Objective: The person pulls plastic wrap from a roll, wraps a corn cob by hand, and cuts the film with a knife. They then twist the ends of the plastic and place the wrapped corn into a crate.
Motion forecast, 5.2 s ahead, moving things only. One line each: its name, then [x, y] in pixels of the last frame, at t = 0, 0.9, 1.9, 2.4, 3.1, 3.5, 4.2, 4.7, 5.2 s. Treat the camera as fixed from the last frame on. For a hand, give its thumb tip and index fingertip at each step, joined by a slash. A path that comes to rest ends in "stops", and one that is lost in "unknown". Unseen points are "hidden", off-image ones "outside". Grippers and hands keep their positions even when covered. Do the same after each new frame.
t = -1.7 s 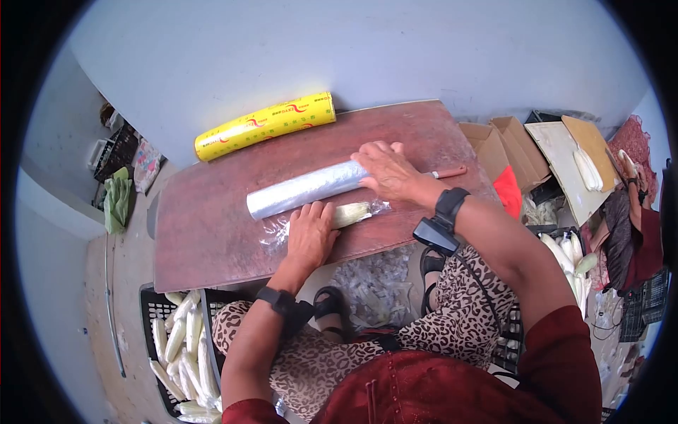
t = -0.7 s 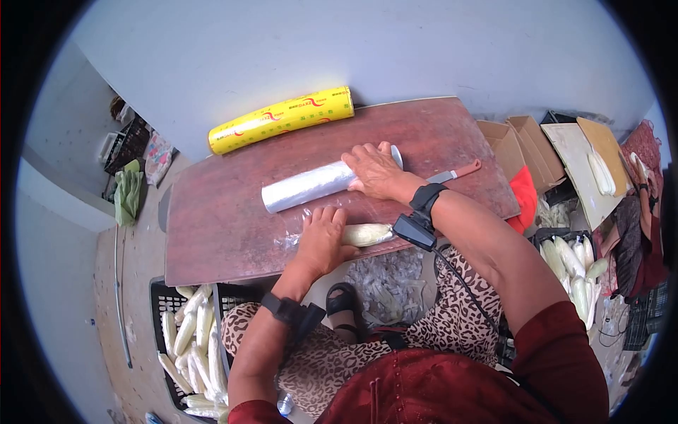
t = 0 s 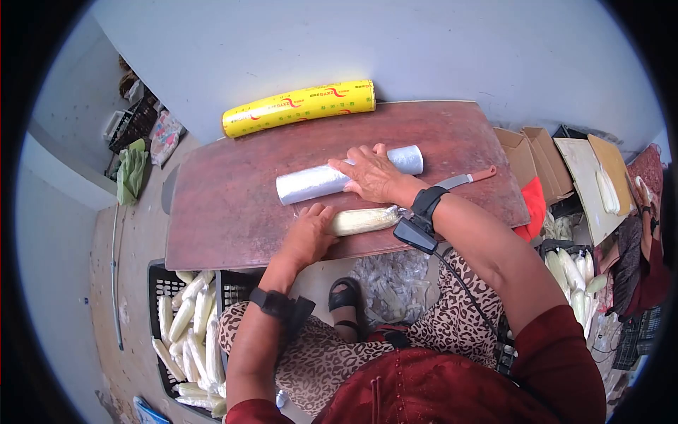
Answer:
pale corn cob in plastic film: [353, 223] [346, 242] [375, 233] [366, 207] [374, 218] [375, 227] [378, 236] [367, 225] [381, 229]
left hand: [332, 240]/[336, 210] [324, 270]/[330, 248] [347, 257]/[355, 231] [346, 246]/[350, 219] [351, 248]/[360, 232] [347, 254]/[360, 242] [351, 265]/[361, 243] [335, 260]/[350, 239] [355, 266]/[359, 232]
right hand: [349, 187]/[333, 163] [355, 187]/[345, 158] [412, 197]/[415, 198] [434, 203]/[425, 174] [463, 134]/[461, 133] [429, 230]/[410, 189] [435, 215]/[436, 208] [469, 181]/[468, 164] [436, 205]/[431, 200]

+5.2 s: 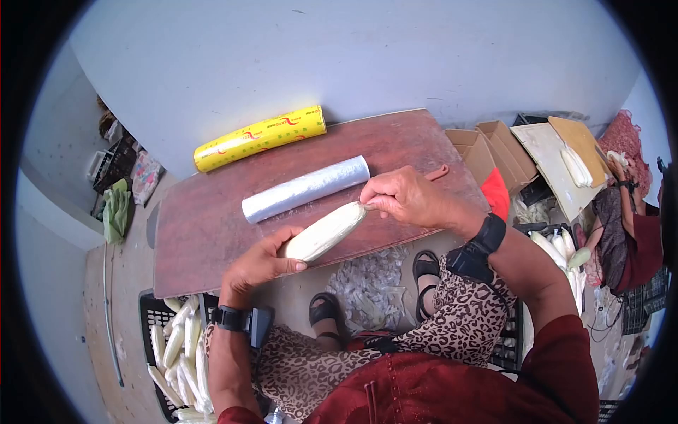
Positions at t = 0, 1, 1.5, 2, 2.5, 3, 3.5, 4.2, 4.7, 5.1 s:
pale corn cob in plastic film: [325, 232] [335, 232] [334, 269] [336, 263] [337, 239] [335, 261] [339, 260] [344, 270] [339, 272] [335, 277]
left hand: [308, 268]/[311, 239] [332, 268]/[319, 240] [324, 246]/[345, 258] [337, 262]/[345, 252] [342, 266]/[327, 241] [340, 249]/[343, 250] [362, 264]/[352, 241] [364, 253]/[357, 242] [360, 258]/[359, 244] [351, 264]/[357, 255]
right hand: [369, 203]/[366, 200] [362, 213]/[363, 200] [364, 241]/[356, 226] [365, 233]/[356, 221] [367, 207]/[362, 206] [360, 204]/[353, 203] [363, 209]/[359, 209] [355, 216]/[358, 213] [361, 200]/[360, 197] [362, 229]/[337, 222]

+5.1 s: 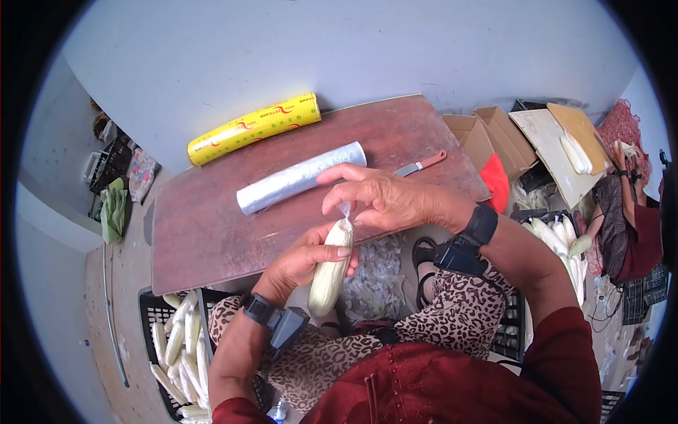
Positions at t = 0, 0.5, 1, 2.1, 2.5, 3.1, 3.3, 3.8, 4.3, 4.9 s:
pale corn cob in plastic film: [332, 267] [337, 258] [331, 256] [334, 255] [335, 255] [338, 252] [337, 253] [337, 243] [338, 241] [280, 206]
left hand: [348, 252]/[354, 243] [341, 233]/[358, 226] [358, 246]/[348, 225] [334, 222]/[353, 218] [336, 225]/[354, 217] [345, 239]/[356, 215] [346, 242]/[354, 216] [355, 238]/[344, 196] [342, 229]/[335, 186] [244, 184]/[239, 179]
right hand: [359, 216]/[332, 209] [356, 198]/[357, 202] [348, 194]/[352, 198] [338, 189]/[334, 194] [342, 194]/[339, 195] [340, 187]/[350, 195] [335, 187]/[359, 196] [332, 183]/[340, 205] [331, 187]/[325, 204] [324, 227]/[328, 225]

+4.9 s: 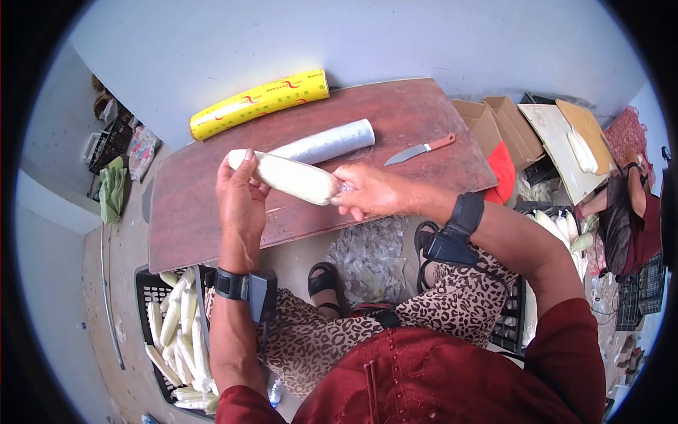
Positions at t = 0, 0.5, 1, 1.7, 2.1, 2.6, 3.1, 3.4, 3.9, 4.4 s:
pale corn cob in plastic film: [286, 177] [266, 170] [266, 167] [261, 139] [260, 141] [261, 151] [281, 133] [273, 124] [272, 131] [265, 126]
left hand: [249, 154]/[244, 150] [226, 153]/[225, 151] [227, 155]/[229, 155] [214, 142]/[211, 124] [172, 138]/[199, 134] [185, 138]/[227, 124] [276, 118]/[301, 119] [273, 112]/[295, 107] [262, 119]/[289, 115] [285, 123]/[287, 107]
right hand: [331, 200]/[335, 199] [349, 178]/[353, 188] [339, 196]/[327, 151] [329, 128]/[327, 131] [328, 123]/[323, 129] [316, 142]/[308, 137] [332, 126]/[324, 121] [342, 116]/[332, 115] [326, 131]/[318, 123] [335, 121]/[334, 128]

